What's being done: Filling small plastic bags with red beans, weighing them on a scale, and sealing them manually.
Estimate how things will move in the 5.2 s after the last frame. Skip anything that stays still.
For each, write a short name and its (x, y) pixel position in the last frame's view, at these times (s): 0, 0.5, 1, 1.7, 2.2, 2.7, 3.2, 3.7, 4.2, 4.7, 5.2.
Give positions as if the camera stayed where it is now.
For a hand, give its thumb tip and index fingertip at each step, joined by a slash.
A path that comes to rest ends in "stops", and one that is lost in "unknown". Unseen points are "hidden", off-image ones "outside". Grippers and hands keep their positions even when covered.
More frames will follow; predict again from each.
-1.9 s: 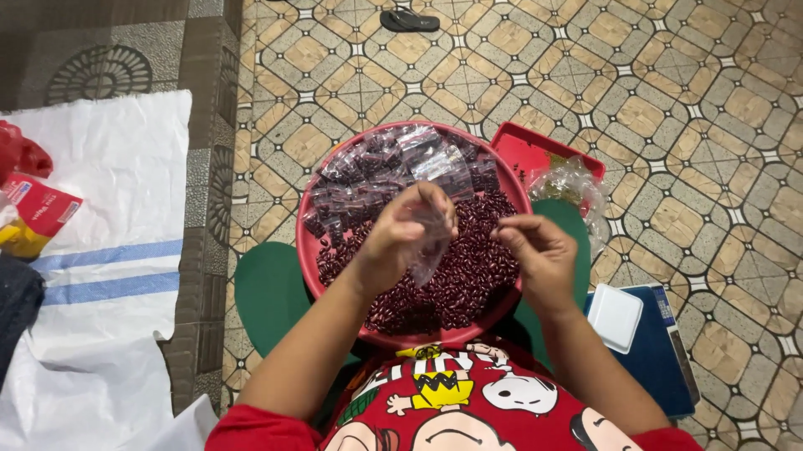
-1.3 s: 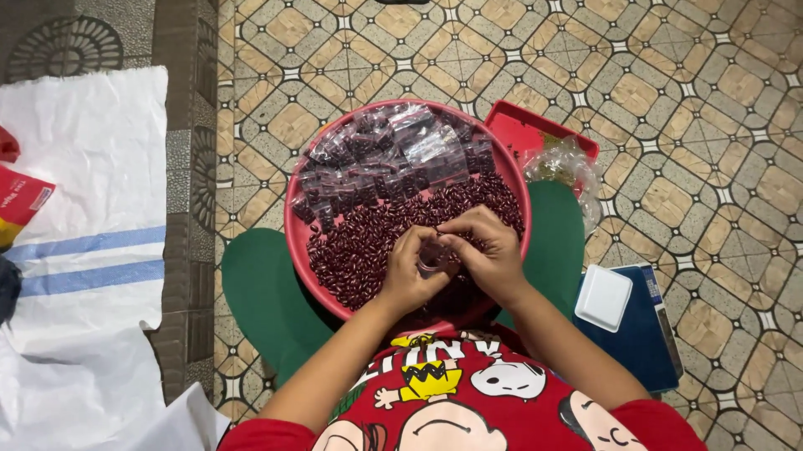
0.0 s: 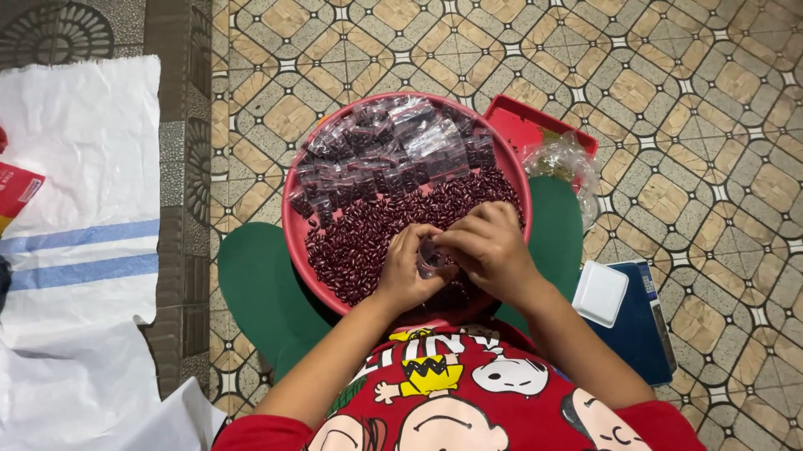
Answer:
right hand: (440, 247)/(437, 242) (432, 256)/(438, 251) (457, 251)/(457, 241) (438, 253)/(433, 247) (433, 257)/(427, 255) (429, 259)/(424, 253) (440, 246)/(431, 236) (452, 244)/(455, 237) (446, 232)/(447, 228) (429, 258)/(432, 254) (430, 261)/(430, 256)

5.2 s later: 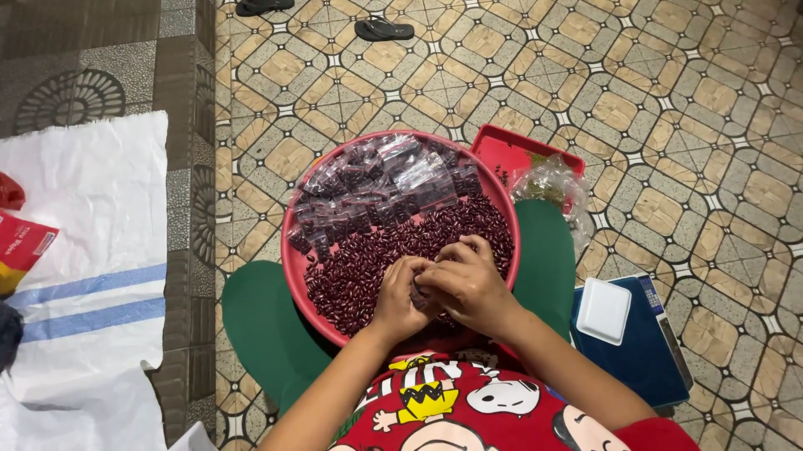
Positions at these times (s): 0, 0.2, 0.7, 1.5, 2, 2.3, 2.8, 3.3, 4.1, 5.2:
left hand: (444, 298)/(431, 268) (441, 298)/(431, 269) (444, 299)/(431, 270) (447, 298)/(430, 269) (449, 298)/(434, 268) (448, 297)/(434, 273) (429, 288)/(431, 278) (432, 292)/(431, 274) (445, 296)/(429, 272) (444, 298)/(432, 273)
right hand: (422, 288)/(420, 283) (423, 288)/(420, 282) (447, 264)/(438, 255) (445, 268)/(438, 264) (429, 288)/(427, 285) (431, 284)/(431, 289) (411, 287)/(409, 287) (409, 283)/(407, 283) (435, 277)/(439, 274) (419, 282)/(420, 279)

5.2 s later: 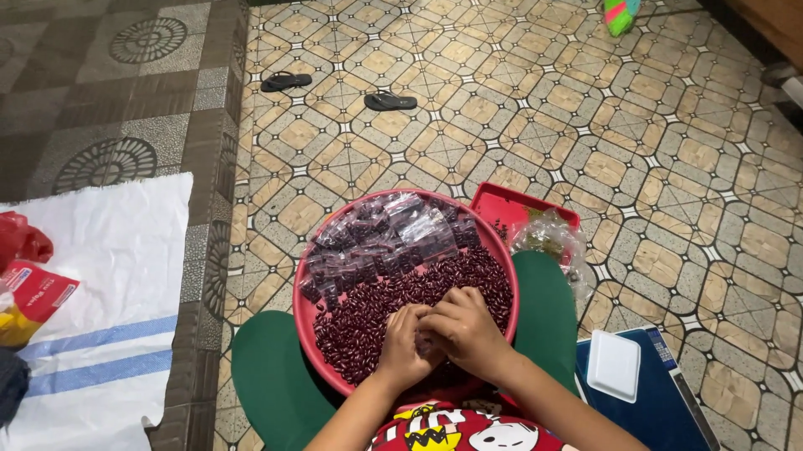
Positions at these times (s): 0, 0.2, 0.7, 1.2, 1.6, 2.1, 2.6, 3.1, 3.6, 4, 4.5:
right hand: (421, 326)/(422, 323) (420, 330)/(421, 322) (420, 336)/(421, 329) (418, 339)/(428, 336) (441, 308)/(441, 294) (443, 324)/(442, 320) (422, 328)/(420, 325) (418, 334)/(419, 330) (422, 336)/(424, 330) (426, 329)/(425, 321) (445, 320)/(438, 309)

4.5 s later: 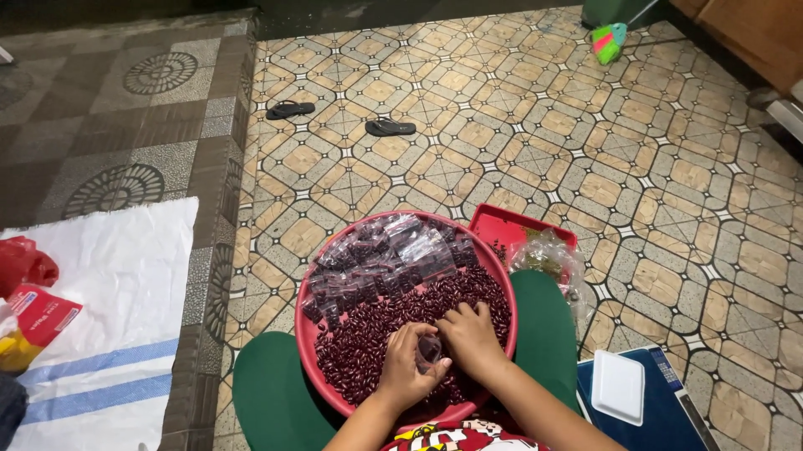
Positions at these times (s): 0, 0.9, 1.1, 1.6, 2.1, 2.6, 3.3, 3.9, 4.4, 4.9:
right hand: (446, 339)/(439, 328) (424, 355)/(426, 351) (425, 354)/(427, 348) (427, 360)/(429, 354) (430, 360)/(427, 351) (417, 352)/(423, 358) (440, 329)/(435, 321) (445, 329)/(445, 329) (425, 356)/(425, 349) (421, 356)/(425, 348)

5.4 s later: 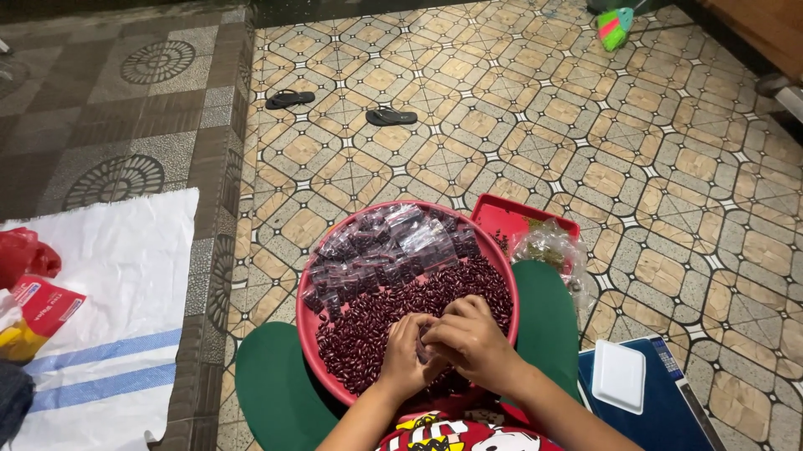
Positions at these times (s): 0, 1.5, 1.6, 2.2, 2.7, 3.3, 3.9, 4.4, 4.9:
right hand: (424, 346)/(429, 342) (447, 311)/(442, 309) (439, 319)/(435, 316) (429, 346)/(426, 339) (427, 349)/(425, 343) (442, 319)/(432, 296) (446, 320)/(439, 316) (428, 346)/(428, 340) (426, 346)/(428, 343)

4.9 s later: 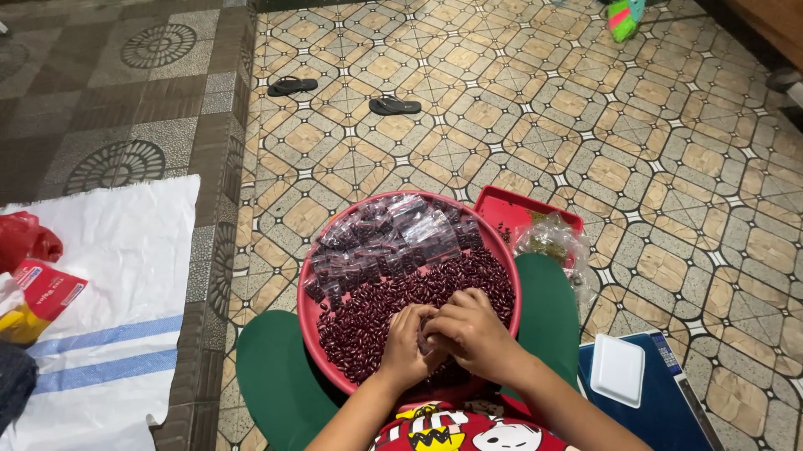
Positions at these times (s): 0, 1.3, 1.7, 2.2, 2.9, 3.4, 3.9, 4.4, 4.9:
right hand: (427, 339)/(429, 335) (447, 314)/(437, 300) (434, 325)/(442, 329) (443, 320)/(436, 315) (432, 343)/(434, 342) (445, 314)/(434, 294) (443, 314)/(444, 317) (433, 337)/(431, 328) (428, 339)/(424, 327)

